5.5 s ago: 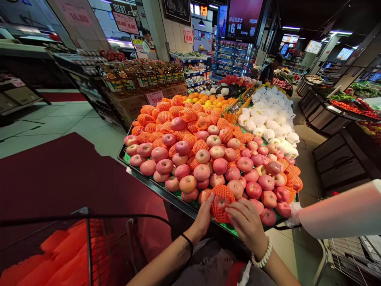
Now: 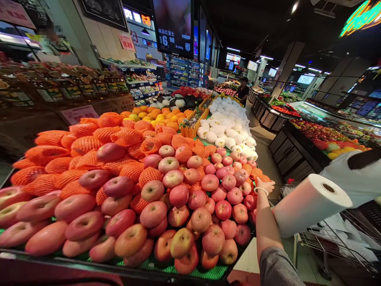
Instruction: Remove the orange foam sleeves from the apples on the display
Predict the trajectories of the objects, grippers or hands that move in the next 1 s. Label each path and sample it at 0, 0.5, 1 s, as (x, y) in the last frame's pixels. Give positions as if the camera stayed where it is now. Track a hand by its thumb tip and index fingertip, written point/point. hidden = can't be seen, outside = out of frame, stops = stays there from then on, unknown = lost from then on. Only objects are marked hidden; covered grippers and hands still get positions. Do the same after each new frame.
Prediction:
apple in orange foam sleeve: (263, 180) (261, 180) (209, 232)
right hand: (262, 177)/(266, 179) (260, 170)/(261, 172) (210, 253)/(218, 209)

